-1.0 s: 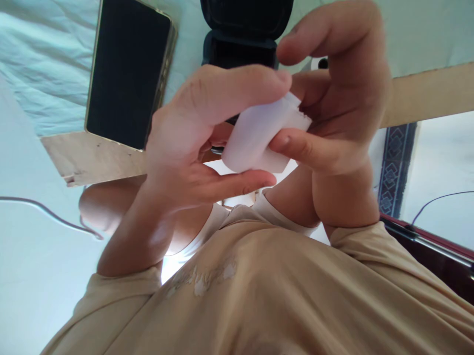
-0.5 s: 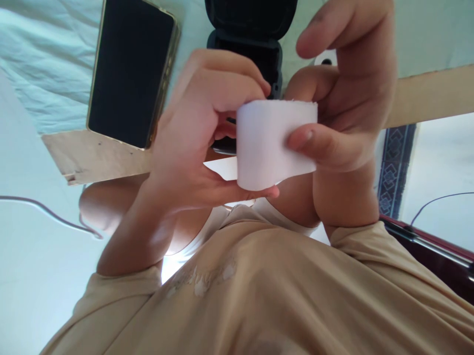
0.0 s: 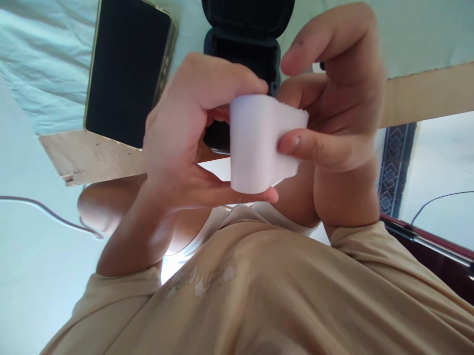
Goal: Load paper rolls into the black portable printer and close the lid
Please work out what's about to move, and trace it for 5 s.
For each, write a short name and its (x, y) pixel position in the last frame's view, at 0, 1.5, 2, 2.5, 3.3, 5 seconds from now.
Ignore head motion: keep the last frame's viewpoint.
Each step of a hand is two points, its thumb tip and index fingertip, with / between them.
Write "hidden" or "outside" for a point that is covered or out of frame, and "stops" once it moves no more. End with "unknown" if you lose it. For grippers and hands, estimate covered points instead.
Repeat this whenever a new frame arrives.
black portable printer: (241, 55) (241, 55) (241, 55) (241, 55) (241, 55) (217, 99)
white paper roll with wide black core: (259, 143) (264, 126) (256, 125) (259, 126) hidden (220, 61)
left hand: (272, 227)/(276, 94) (255, 153)/(252, 72) (264, 152)/(232, 112) (255, 154)/(276, 94) (198, 63)/(198, 50) (238, 62)/(206, 25)
right hand: (280, 149)/(280, 73) (279, 163)/(266, 115) unknown

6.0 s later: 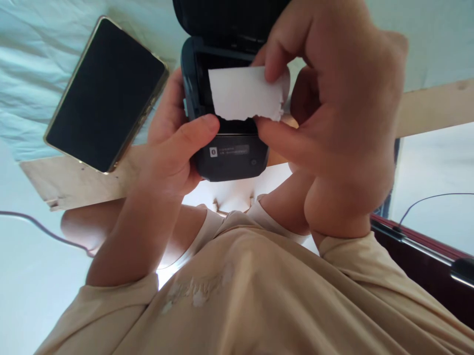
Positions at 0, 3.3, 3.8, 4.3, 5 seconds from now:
black portable printer: (231, 122) (228, 121) (234, 118) (234, 110) (239, 89)
white paper roll with wide black core: (247, 93) (236, 173) (242, 167) (238, 161) (239, 113)
left hand: (219, 115)/(207, 67) (221, 149)/(214, 73) (181, 105)/(208, 71) (170, 83)/(209, 69) (197, 78)/(222, 71)
right hand: (261, 115)/(262, 80) (242, 141)/(233, 42) (257, 132)/(238, 54) (258, 132)/(236, 50) unknown

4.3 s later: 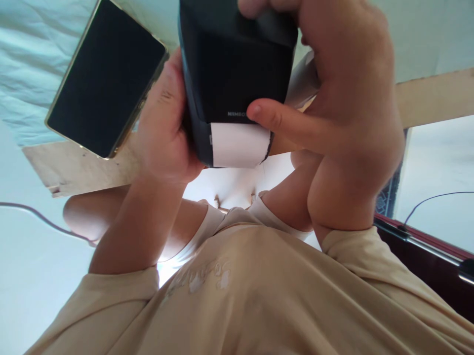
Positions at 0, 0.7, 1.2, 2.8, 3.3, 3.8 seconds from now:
black portable printer: (236, 77) (240, 58) (220, 50) (237, 84) stops
white paper roll with wide black core: (240, 144) (241, 92) (239, 87) (376, 0) (351, 20) (317, 44)
left hand: (171, 61)/(211, 44) (197, 46)/(224, 47) (198, 68)/(228, 56) (198, 64)/(232, 48) (196, 65)/(231, 52) (194, 61)/(229, 60)

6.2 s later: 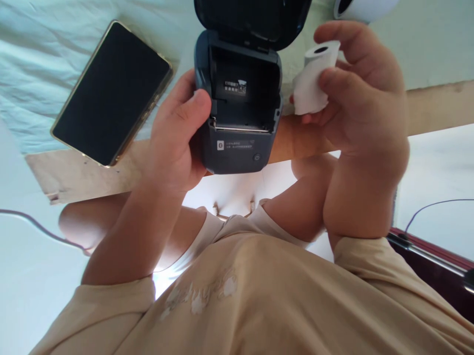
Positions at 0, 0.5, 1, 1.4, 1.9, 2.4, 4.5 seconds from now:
black portable printer: (238, 100) (239, 99) (230, 111) (233, 117) (231, 86) (232, 87) (240, 96)
white paper roll with narrow core: (314, 79) (331, 73) (277, 85) (242, 92) (241, 112) (244, 118) (244, 157)
left hand: (206, 85)/(235, 71) (206, 86)/(230, 71) (208, 93)/(221, 69) (210, 95)/(224, 73) (236, 128)/(223, 83) (238, 131)/(220, 82) (218, 124)/(225, 73)
right hand: (317, 77)/(313, 41) (311, 103)/(300, 21) unknown

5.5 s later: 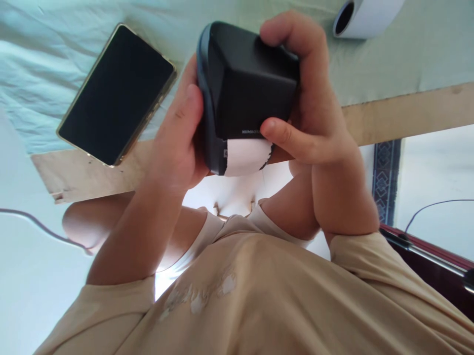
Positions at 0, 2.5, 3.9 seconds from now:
black portable printer: (247, 93) (210, 84) (236, 103)
white paper roll with narrow core: (247, 156) hidden (349, 37)
left hand: (189, 78)/(236, 33) (206, 89)/(218, 76) (212, 97)/(226, 84)

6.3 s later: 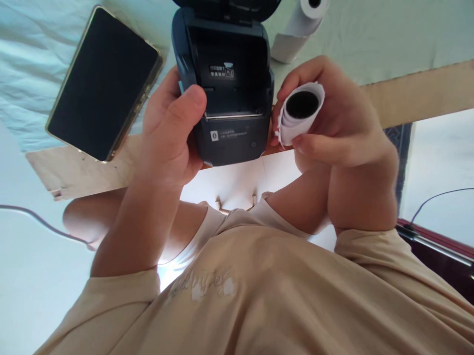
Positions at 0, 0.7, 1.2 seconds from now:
white paper roll with wide black core: (300, 111) (334, 81) hidden
right hand: (295, 151)/(280, 105) (288, 127)/(297, 76) unknown

